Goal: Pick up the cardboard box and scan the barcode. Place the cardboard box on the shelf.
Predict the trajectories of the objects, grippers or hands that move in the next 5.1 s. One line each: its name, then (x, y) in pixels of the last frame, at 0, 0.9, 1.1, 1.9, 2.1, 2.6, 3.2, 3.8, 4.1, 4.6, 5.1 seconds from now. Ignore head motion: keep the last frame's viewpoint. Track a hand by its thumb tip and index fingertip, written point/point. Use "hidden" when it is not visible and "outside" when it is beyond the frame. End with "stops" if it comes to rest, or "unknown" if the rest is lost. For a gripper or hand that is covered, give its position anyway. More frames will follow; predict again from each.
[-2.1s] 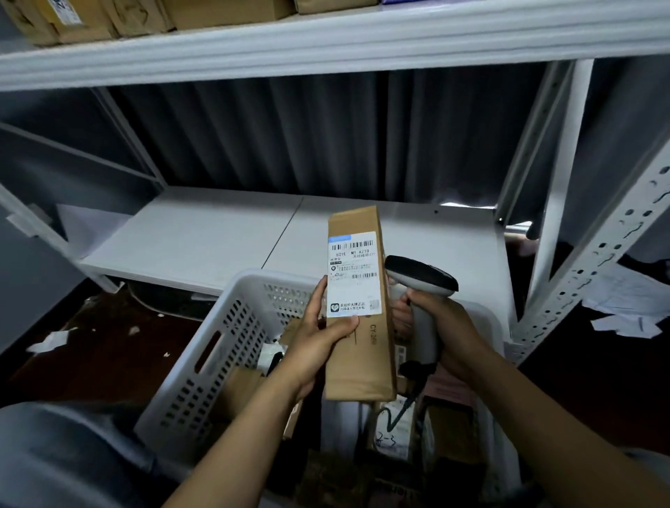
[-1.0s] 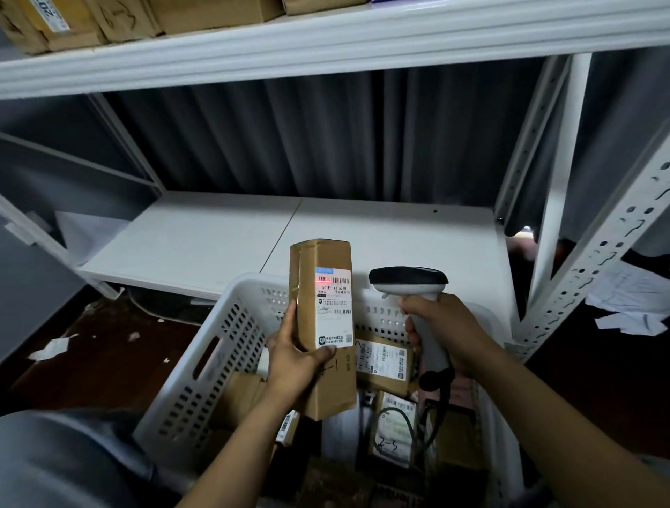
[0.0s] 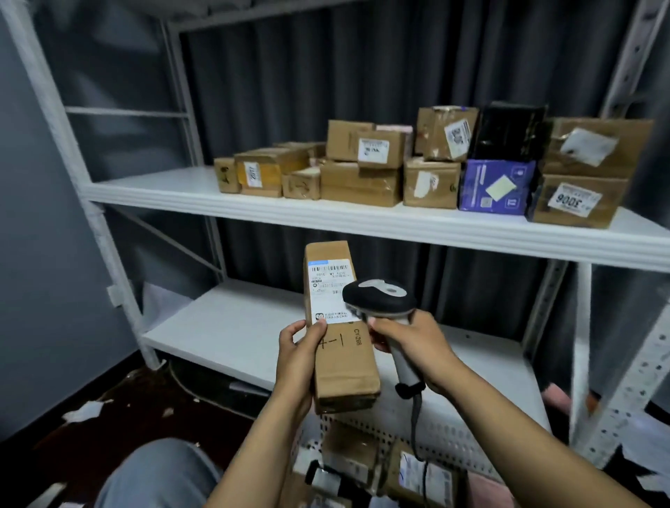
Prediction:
handheld barcode scanner: (385, 309) (338, 139) (328, 121) (382, 101) (387, 102) (384, 106) (385, 102) (429, 193) (434, 306) (451, 424) (442, 502)
long cardboard box marked 4-1: (339, 325) (289, 164) (287, 146) (309, 123) (312, 126) (317, 119) (319, 123) (316, 129) (316, 129) hidden hidden
left hand: (326, 322)/(315, 321) (294, 172)/(273, 157) (297, 155)/(271, 134) (312, 133)/(298, 108) (316, 146)/(297, 112) (323, 128)/(295, 111) (320, 146)/(301, 110) (363, 218)/(360, 191) (371, 320)/(369, 295) (370, 469)/(372, 444) outside
right hand: (369, 321)/(368, 320) (316, 150)/(322, 144) (311, 133)/(314, 129) (368, 111)/(371, 113) (374, 112)/(378, 114) (371, 116)/(375, 119) (372, 113)/(376, 118) (425, 216)/(429, 217) (432, 328)/(432, 330) (455, 451)/(469, 456) outside

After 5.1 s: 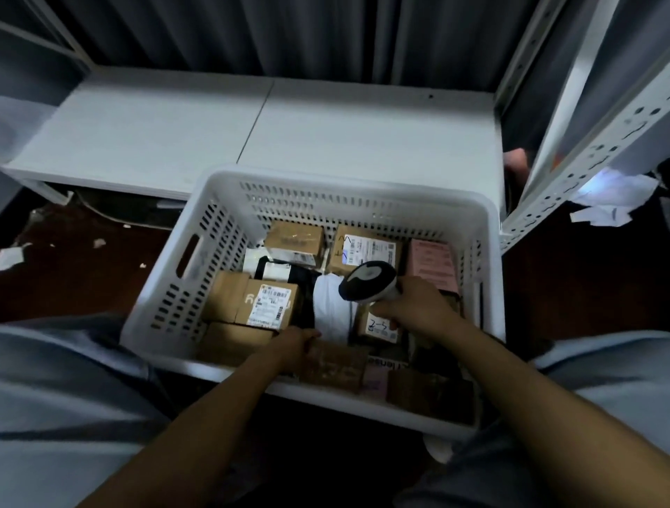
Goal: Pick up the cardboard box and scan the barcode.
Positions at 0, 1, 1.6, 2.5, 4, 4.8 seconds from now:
handheld barcode scanner: (372, 284) (359, 293) (379, 230) (398, 175) (398, 195) (329, 47)
small cardboard box marked 4-3: (333, 364) (340, 364) (307, 281) (313, 235) (267, 212) (131, 126)
left hand: (315, 361)/(316, 333) (327, 360)/(327, 352) (298, 262)/(286, 235) (294, 232)/(266, 173) (280, 224)/(269, 216) (135, 119)/(161, 125)
right hand: (372, 307)/(374, 293) (358, 314)/(366, 307) (359, 250)/(360, 247) (374, 192)/(368, 192) (381, 213)/(382, 230) (291, 102)/(302, 130)

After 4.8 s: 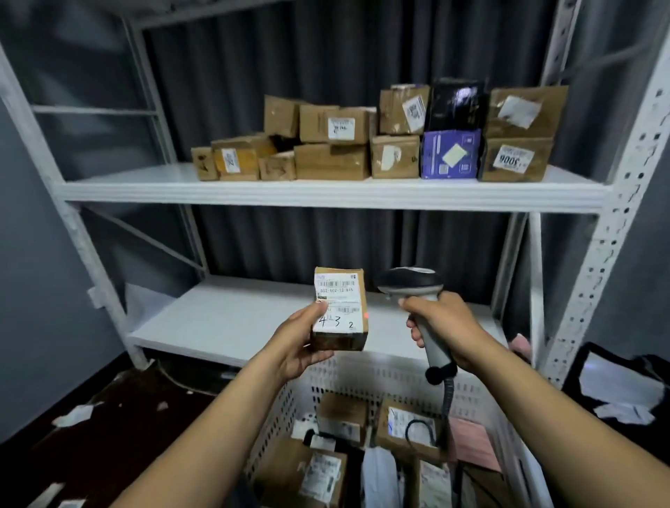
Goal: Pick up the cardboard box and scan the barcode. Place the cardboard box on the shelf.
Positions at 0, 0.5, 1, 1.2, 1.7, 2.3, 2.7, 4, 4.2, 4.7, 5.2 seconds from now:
handheld barcode scanner: (415, 289) (375, 167) (369, 106) (374, 101) (376, 113) (379, 114) (387, 175) (389, 377) (384, 382) (390, 386) (396, 391)
small cardboard box marked 4-3: (340, 308) (295, 182) (294, 124) (296, 122) (307, 121) (308, 119) (305, 124) stops
left hand: (326, 306)/(331, 309) (281, 179)/(288, 185) (277, 106)/(284, 123) (295, 108)/(296, 129) (317, 134)/(303, 125) (317, 139)/(303, 113) (332, 210)/(319, 187) (343, 416)/(332, 398) (343, 422)/(325, 393) (345, 428)/(325, 395) (338, 433)/(325, 401)
right hand: (400, 303)/(404, 312) (364, 181)/(366, 190) (361, 122)/(368, 127) (367, 118)/(371, 121) (368, 126)/(372, 131) (373, 131)/(376, 135) (381, 192)/(388, 200) (394, 392)/(402, 400) (385, 397)/(393, 398) (388, 398)/(395, 405) (394, 403)/(402, 408)

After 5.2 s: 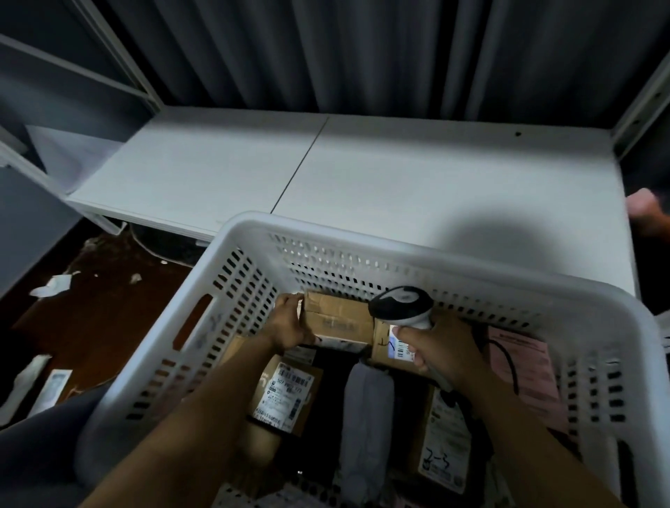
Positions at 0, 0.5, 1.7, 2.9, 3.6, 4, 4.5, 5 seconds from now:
handheld barcode scanner: (403, 309) (392, 290) hidden hidden hidden hidden hidden hidden
small cardboard box with label marked 1: (338, 320) (327, 316) (135, 147) (85, 36) hidden hidden hidden hidden
left hand: (315, 343)/(303, 296) (320, 320)/(301, 285) (83, 201)/(101, 158) (4, 69)/(83, 74) unknown
right hand: (397, 328)/(408, 341) (386, 310)/(396, 321) unknown

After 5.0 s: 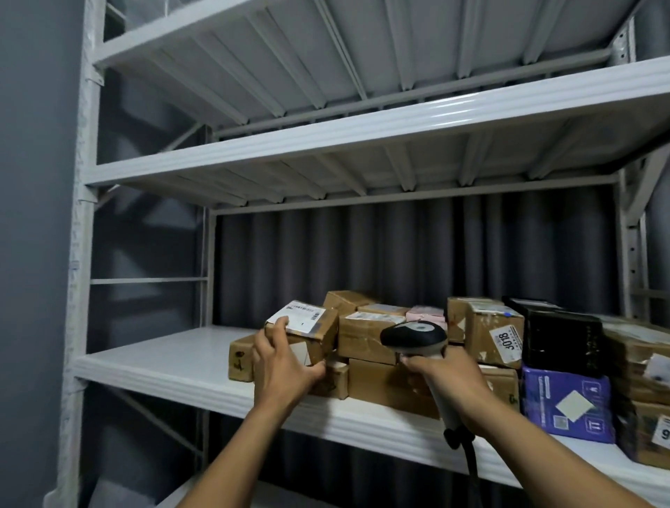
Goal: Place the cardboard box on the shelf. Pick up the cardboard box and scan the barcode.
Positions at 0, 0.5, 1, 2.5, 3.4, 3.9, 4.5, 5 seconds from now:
handheld barcode scanner: (417, 342) (414, 346) (413, 341) (380, 337) (448, 412) outside outside outside
small cardboard box with label marked 1: (303, 331) (307, 329) (297, 316) stops
left hand: (326, 360)/(283, 315) (331, 352)/(290, 311) (320, 340)/(281, 299) (311, 326)/(281, 302) (357, 415)/(346, 381) outside outside outside
right hand: (402, 360)/(405, 359) (401, 362)/(403, 360) (399, 357)/(402, 353) (370, 351)/(375, 350) (444, 440)/(447, 437) outside outside outside

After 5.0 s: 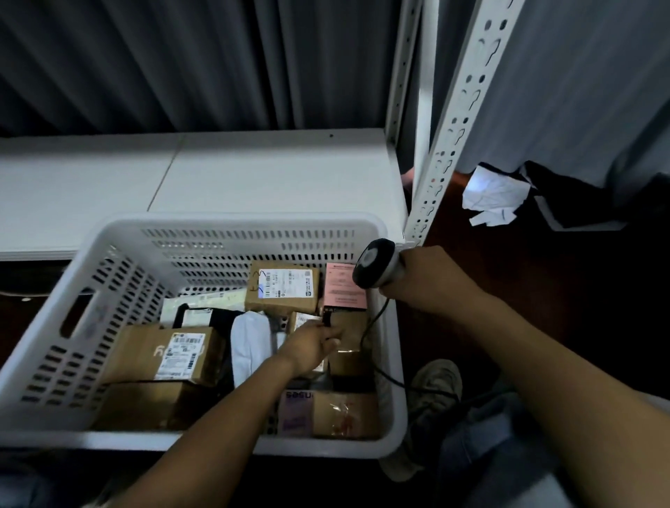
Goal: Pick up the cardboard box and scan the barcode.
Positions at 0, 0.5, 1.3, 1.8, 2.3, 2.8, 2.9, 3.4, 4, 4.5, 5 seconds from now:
handheld barcode scanner: (379, 265) (351, 265) (368, 206) (346, 209) (333, 211) (293, 226) (280, 232) (287, 226) (286, 217) (239, 195) outside
taped cardboard box marked 2-6: (350, 344) (335, 350) (274, 266) (239, 254) (231, 250) (208, 258) (199, 267) (191, 279) (200, 277) (103, 238) outside
left hand: (337, 343)/(338, 334) (333, 338)/(310, 321) (245, 308)/(219, 242) (216, 260)/(173, 210) (208, 257)/(172, 233) (211, 281)/(161, 232) (202, 280)/(161, 237) (183, 275)/(155, 239) (187, 272)/(159, 237) (57, 211)/(73, 221) outside
right hand: (384, 281)/(397, 282) (357, 284)/(378, 284) (342, 218)/(343, 229) (321, 216)/(322, 220) (303, 225)/(303, 223) (279, 251)/(284, 243) (275, 261)/(278, 252) (284, 254)/(297, 266) (288, 245)/(299, 264) (226, 233)/(230, 235) outside

